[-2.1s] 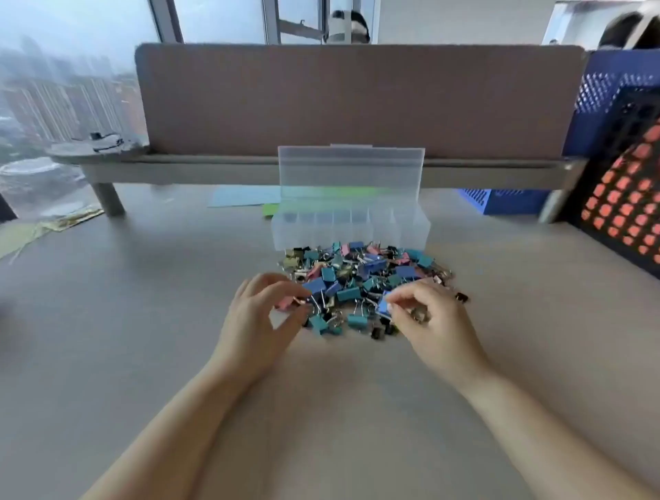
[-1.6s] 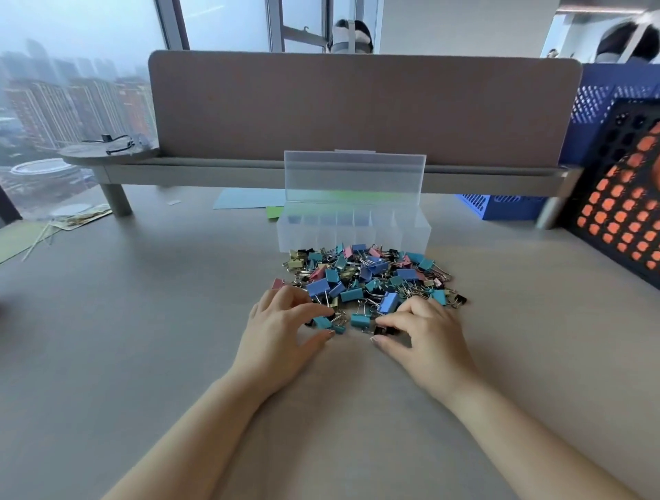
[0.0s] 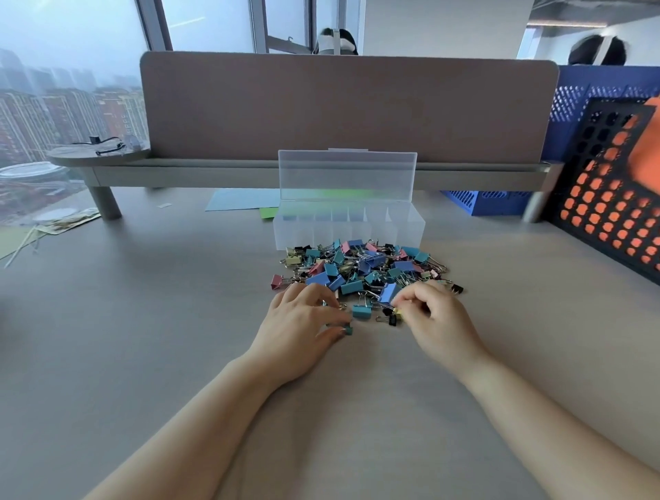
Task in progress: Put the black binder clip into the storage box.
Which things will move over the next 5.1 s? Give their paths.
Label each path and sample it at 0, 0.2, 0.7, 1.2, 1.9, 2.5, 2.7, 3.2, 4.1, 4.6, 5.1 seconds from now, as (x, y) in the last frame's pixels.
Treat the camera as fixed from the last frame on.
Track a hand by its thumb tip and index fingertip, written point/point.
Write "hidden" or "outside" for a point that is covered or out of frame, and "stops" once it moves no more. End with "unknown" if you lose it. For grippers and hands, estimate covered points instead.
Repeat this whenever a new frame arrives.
bunch of small, mostly black binder clips: hidden hidden hidden hidden hidden hidden (425, 318) (415, 332) (403, 333) (400, 332) hidden
small black binder clip: hidden hidden hidden hidden hidden (393, 371) (393, 371) (393, 370) (374, 344) (371, 340) hidden
left hand: (349, 326)/(357, 313) (353, 330)/(358, 318) (366, 337)/(359, 323) (300, 274)/(304, 279) (309, 306)/(309, 306) (318, 306)/(320, 296) (323, 312)/(314, 306) (321, 291)/(329, 299) (341, 301)/(339, 291) (331, 302)/(336, 295) (286, 273)/(289, 279)
right hand: (402, 302)/(393, 309) (380, 317)/(381, 307) (374, 321)/(374, 308) (364, 318)/(379, 316) (409, 307)/(401, 316) (389, 329)/(383, 320) (390, 315)/(394, 314) (373, 348)/(394, 347) (371, 336)/(375, 337) (367, 339)/(365, 334) (345, 283)/(350, 289)

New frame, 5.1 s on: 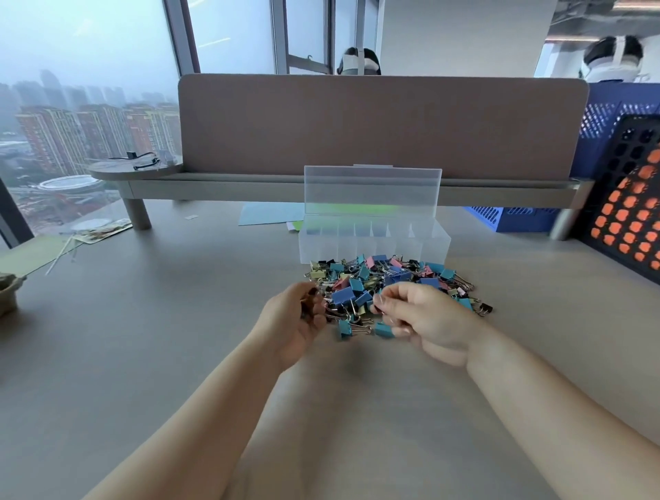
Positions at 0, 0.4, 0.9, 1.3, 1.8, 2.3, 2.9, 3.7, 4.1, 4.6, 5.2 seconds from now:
large blue binder clip: (342, 295) (342, 295) (342, 295) (342, 295) (342, 295) (342, 295) (342, 295) (336, 301) (329, 300) hidden hidden
left hand: (314, 288)/(317, 294) (315, 281)/(317, 288) (326, 306)/(324, 299) (313, 287)/(307, 303) (331, 308)/(331, 304) (329, 312)/(329, 304) (315, 285)/(323, 288) (331, 296)/(324, 296) (339, 306)/(319, 296) (351, 309)/(334, 307) (339, 311)/(332, 307)
right hand: (374, 300)/(379, 306) (361, 283)/(374, 294) (364, 315)/(366, 322) (353, 316)/(354, 309) (366, 282)/(378, 301) (356, 310)/(358, 311) (341, 321)/(340, 311) (353, 285)/(360, 295) (369, 303)/(364, 309) (351, 304)/(348, 305) (342, 301)/(349, 302)

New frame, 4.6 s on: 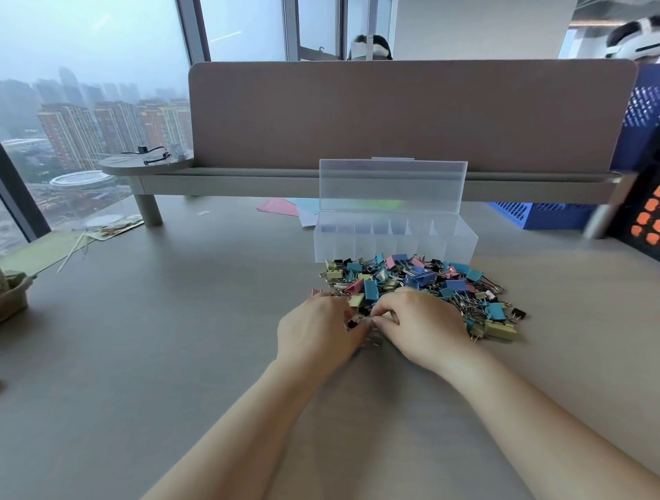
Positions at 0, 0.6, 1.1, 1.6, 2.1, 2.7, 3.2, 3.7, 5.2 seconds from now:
bunch of small, mostly black binder clips: hidden hidden hidden (403, 267) hidden hidden (366, 292) hidden (385, 276)
bunch of small, mostly black binder clips: hidden hidden hidden (302, 285) hidden hidden hidden hidden (316, 271)
left hand: (372, 314)/(352, 311) (359, 315)/(350, 311) (361, 322)/(350, 323) (309, 267)/(323, 267) (333, 281)/(319, 283) (332, 291)/(326, 288) (345, 293)/(337, 295) (362, 325)/(354, 309) (347, 275)/(342, 279)
right hand: (372, 308)/(368, 309) (362, 304)/(368, 305) (368, 286)/(370, 300) (382, 240)/(389, 252) (347, 295)/(347, 294) (353, 296)/(351, 290) (352, 305)/(349, 294) (369, 313)/(371, 312) (357, 259)/(363, 262)

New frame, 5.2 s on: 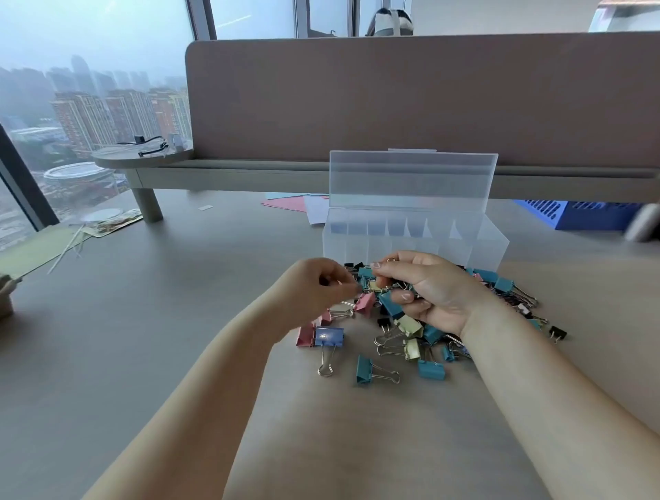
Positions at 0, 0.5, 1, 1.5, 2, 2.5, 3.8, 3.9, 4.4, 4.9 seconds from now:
yellow binder clip: (409, 325) (409, 325) (400, 328) (425, 362) stops
left hand: (359, 286)/(354, 290) (380, 312)/(404, 302) (383, 309)/(368, 301) (350, 258)/(361, 276) (340, 264)/(349, 262) (354, 272)/(352, 285) (342, 289)/(339, 269) (343, 290)/(350, 278) (350, 296)/(361, 293) (349, 295)/(351, 293)
right hand: (372, 268)/(378, 272) (387, 256)/(379, 270) (385, 288)/(384, 291) (383, 306)/(404, 307) (369, 308)/(382, 299) (368, 310)/(376, 305) (364, 287)/(374, 297) (360, 295)/(372, 299) (356, 299)/(372, 303) (357, 300)/(371, 302)

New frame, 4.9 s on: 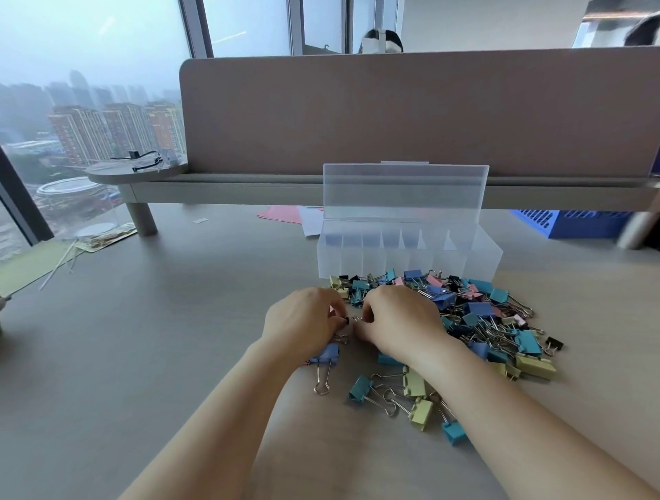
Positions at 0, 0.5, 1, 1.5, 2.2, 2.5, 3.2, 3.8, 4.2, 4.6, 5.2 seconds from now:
bunch of small, mostly black binder clips: hidden (415, 280) (415, 302) hidden hidden hidden hidden hidden hidden (395, 300) hidden
bunch of small, mostly black binder clips: hidden hidden hidden hidden hidden (326, 289) (307, 290) (306, 291) (312, 293) (317, 295) (321, 280)
left hand: (344, 308)/(346, 307) (346, 314)/(348, 311) (353, 319)/(350, 318) (366, 319)/(344, 307) (355, 283)/(341, 299) (344, 261)/(342, 277) (318, 261)/(322, 272) (324, 264)/(321, 271) (334, 266)/(339, 279) (345, 305)/(349, 295) (378, 314)/(358, 310)
right hand: (352, 314)/(366, 315) (393, 266)/(389, 274) (384, 288)/(379, 291) (382, 305)/(397, 316) (384, 300)/(372, 302) (371, 318)/(365, 315) (361, 331)/(348, 332) (364, 317)/(362, 321) (357, 335)/(369, 329) (368, 310)/(369, 320) (380, 311)/(385, 318)

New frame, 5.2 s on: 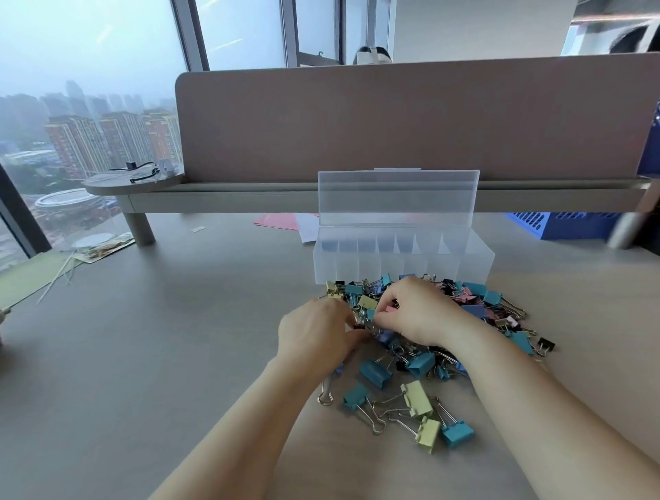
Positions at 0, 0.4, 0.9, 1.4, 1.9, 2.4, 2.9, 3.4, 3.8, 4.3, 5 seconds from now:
bunch of small, mostly black binder clips: hidden hidden hidden hidden hidden hidden hidden hidden (373, 289) (382, 270) (383, 271)
bunch of small, mostly black binder clips: (318, 286) (320, 277) (323, 265) (310, 277) (319, 277) (332, 300) (336, 306) (325, 299) (318, 298) (323, 306) (321, 309)
left hand: (374, 319)/(355, 315) (362, 302)/(352, 307) (330, 255)/(335, 265) (319, 257)/(325, 265) (349, 270)/(341, 290) (348, 321)/(353, 311) (349, 315)/(362, 308) (346, 316)/(347, 312) (339, 321)/(342, 313) (339, 322)/(341, 320) (338, 336)/(350, 327)
right hand: (376, 316)/(381, 322) (376, 300)/(377, 310) (362, 293)/(362, 295) (375, 300)/(362, 301) (350, 314)/(353, 310) (358, 308)/(357, 310) (354, 306)/(349, 304) (351, 315)/(341, 303) (346, 302)/(353, 302) (368, 251)/(357, 261) (368, 246)/(360, 262)

